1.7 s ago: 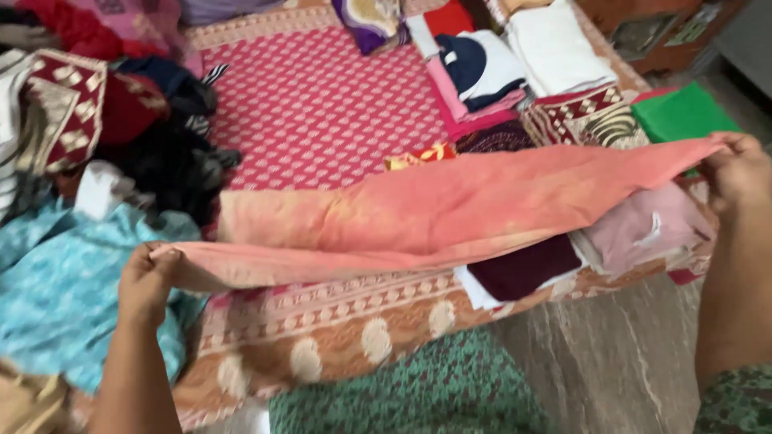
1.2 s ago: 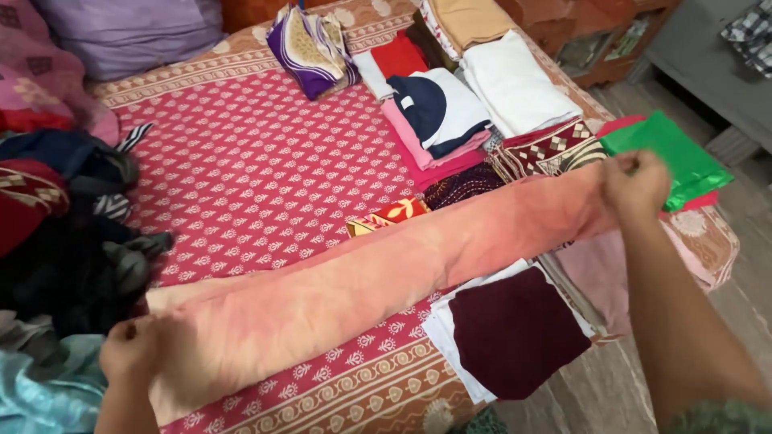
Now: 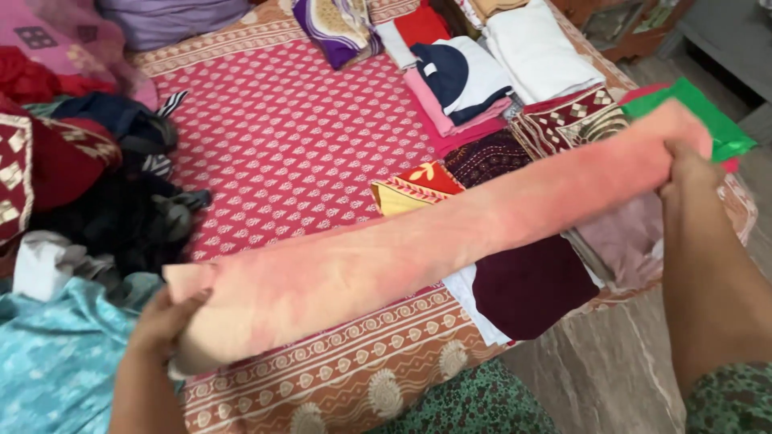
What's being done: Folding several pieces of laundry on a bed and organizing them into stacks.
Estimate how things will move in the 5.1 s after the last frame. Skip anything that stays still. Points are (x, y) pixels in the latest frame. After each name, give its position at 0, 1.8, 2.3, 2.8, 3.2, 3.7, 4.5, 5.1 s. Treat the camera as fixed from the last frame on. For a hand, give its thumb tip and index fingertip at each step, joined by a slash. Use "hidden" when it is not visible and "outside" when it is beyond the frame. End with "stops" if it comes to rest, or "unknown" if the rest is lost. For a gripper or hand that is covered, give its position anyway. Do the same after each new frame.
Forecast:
peach tie-dye pants: (428, 241) (416, 261) (462, 266) (458, 285) (338, 312) (325, 311) (325, 305) (323, 315)
left hand: (205, 290)/(198, 287) (248, 317)/(230, 298) (300, 293)/(290, 286) (282, 291)/(279, 291) (220, 331)/(254, 300) (237, 299)/(236, 311) (192, 320)/(190, 324) (326, 316)/(290, 291)

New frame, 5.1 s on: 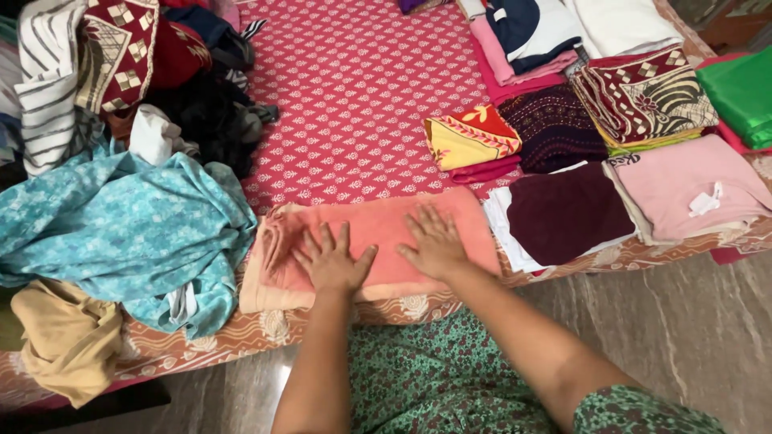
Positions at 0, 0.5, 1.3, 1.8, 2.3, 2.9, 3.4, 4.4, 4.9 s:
peach tie-dye pants: (372, 247) (374, 246) (381, 239) (362, 240) (362, 245) (362, 242) (388, 250) (365, 265) (359, 257)
left hand: (375, 247)/(344, 222) (332, 238)/(287, 217) (443, 272)/(419, 228) (374, 254)/(385, 236) (372, 263)/(369, 258) (381, 265)/(382, 241) (392, 238)/(417, 242) (333, 256)/(332, 260) (325, 257)/(326, 256)
right hand: (396, 247)/(406, 211) (457, 247)/(478, 214) (473, 232)/(479, 188) (396, 262)/(394, 217) (392, 247)/(393, 212) (417, 246)/(441, 222) (426, 246)/(431, 208) (331, 258)/(335, 221) (348, 290)/(349, 248)

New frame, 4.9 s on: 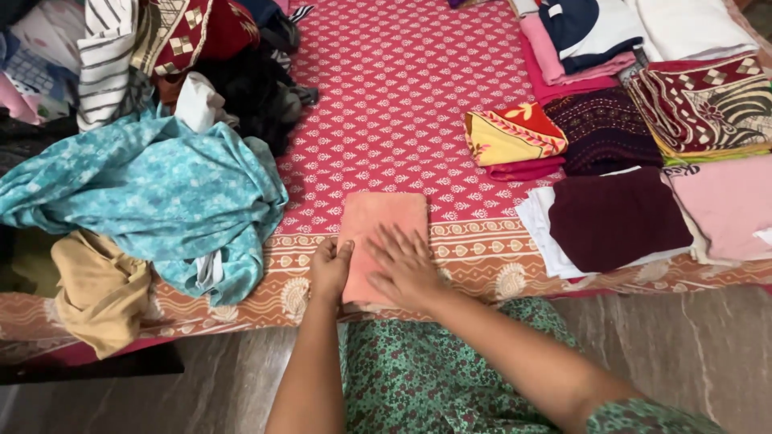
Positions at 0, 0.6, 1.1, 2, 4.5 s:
peach tie-dye pants: (382, 245) (380, 240) (394, 225) (602, 122) (616, 128)
turquoise patterned garment: (157, 199) (157, 199) (157, 199) (157, 199) (296, 178)
left hand: (349, 241)/(350, 241) (344, 234)/(334, 241) (338, 222)/(350, 221) (385, 236)/(370, 238) (547, 353)/(549, 341)
right hand: (370, 275)/(374, 234) (416, 239)/(414, 239) (412, 220)/(403, 218) (617, 111)/(612, 120) (417, 135)/(414, 134)

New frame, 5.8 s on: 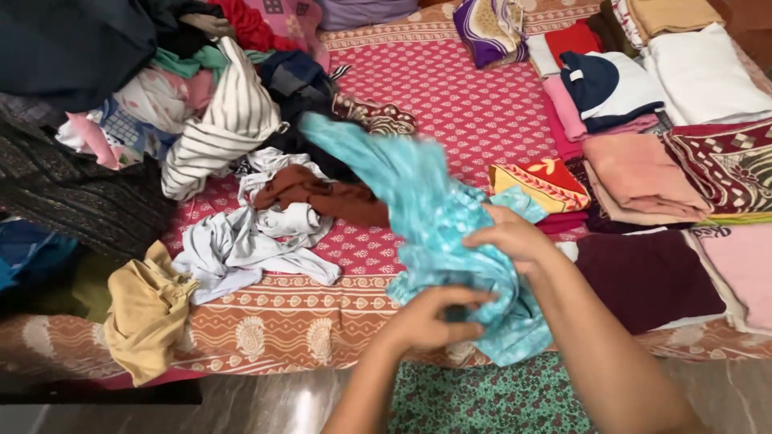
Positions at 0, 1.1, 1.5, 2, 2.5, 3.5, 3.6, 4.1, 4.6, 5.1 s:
turquoise patterned garment: (446, 235) (385, 246) (152, 182) (148, 216) (140, 218) stops
maroon patterned cushion cover with red back: (376, 118) (376, 118) (376, 118) (376, 118) (416, 172) (401, 270) (404, 300) (409, 294) (423, 170) (388, 280)
left hand: (479, 338)/(491, 295) (361, 275)/(382, 272) (122, 227)/(41, 205) (216, 238)/(166, 224) (239, 253)/(211, 244) (329, 307)/(322, 297) (321, 325)/(308, 318) (321, 303)/(303, 294) (267, 168)/(258, 169) (271, 313)/(303, 288)
right hand: (468, 237)/(452, 216) (399, 307)/(382, 289) (385, 229)/(379, 223) (405, 168)/(407, 156) (445, 169)/(442, 144) (512, 307)/(505, 296) (503, 327)/(502, 318) (486, 256)/(505, 237) (610, 132)/(632, 116) (415, 410)/(410, 398)

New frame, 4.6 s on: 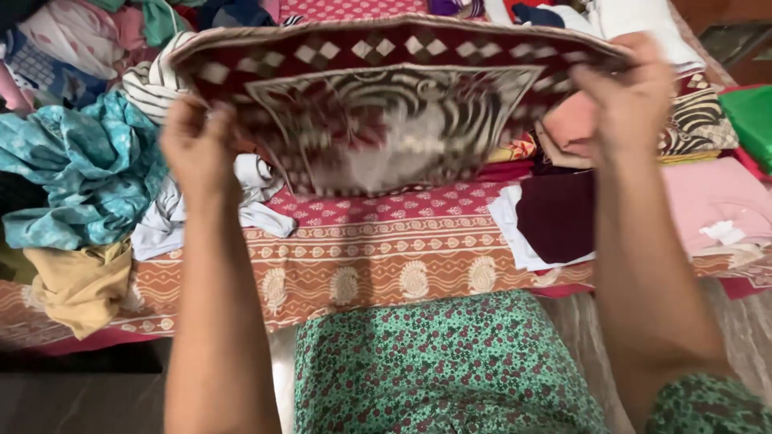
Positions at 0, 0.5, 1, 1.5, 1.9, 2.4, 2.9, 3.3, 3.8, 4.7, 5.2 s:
maroon patterned cushion cover with red back: (392, 108) (359, 231) (360, 230) (362, 229) (355, 215) (339, 212) (387, 218) (353, 234) (360, 235) (358, 226) (355, 226)
left hand: (226, 108)/(216, 109) (240, 268)/(273, 244) (310, 283)/(295, 267) (310, 285)/(300, 265) (316, 282)/(297, 264) (366, 287)/(309, 273) (303, 241)/(263, 227) (237, 282)/(228, 285) (429, 281)/(435, 269) (269, 269)/(271, 266) (278, 263)/(279, 260)
right hand: (577, 74)/(599, 55) (385, 354)/(380, 343) (379, 319)/(380, 292) (383, 278)/(364, 272) (407, 250)/(401, 208) (390, 184)/(334, 149) (469, 255)/(446, 221) (447, 263)/(446, 224) (461, 276)/(457, 227) (317, 227)/(285, 208) (290, 262)/(299, 259)

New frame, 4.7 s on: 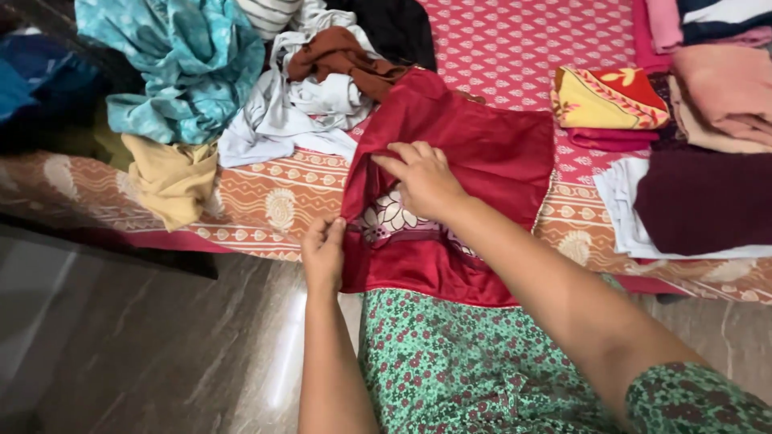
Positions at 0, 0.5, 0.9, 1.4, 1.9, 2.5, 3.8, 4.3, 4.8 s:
maroon patterned cushion cover with red back: (446, 193) (449, 193) (455, 195) (448, 196) (438, 195) (430, 195) (437, 193) (460, 133) (429, 190)
left hand: (339, 220)/(341, 217) (353, 216)/(355, 213) (351, 215)/(351, 214) (357, 218)/(361, 224) (322, 205)/(325, 206) (337, 221)/(310, 189) (354, 216)/(354, 193) (335, 134)/(314, 41) (391, 220)/(389, 207)
right hand: (403, 186)/(374, 158) (371, 219)/(378, 217) (373, 223)/(382, 228) (368, 225)/(378, 228) (398, 222)/(405, 223) (471, 233)/(457, 199) (521, 231)/(522, 183) (638, 89)/(639, 26) (529, 211)/(521, 186)

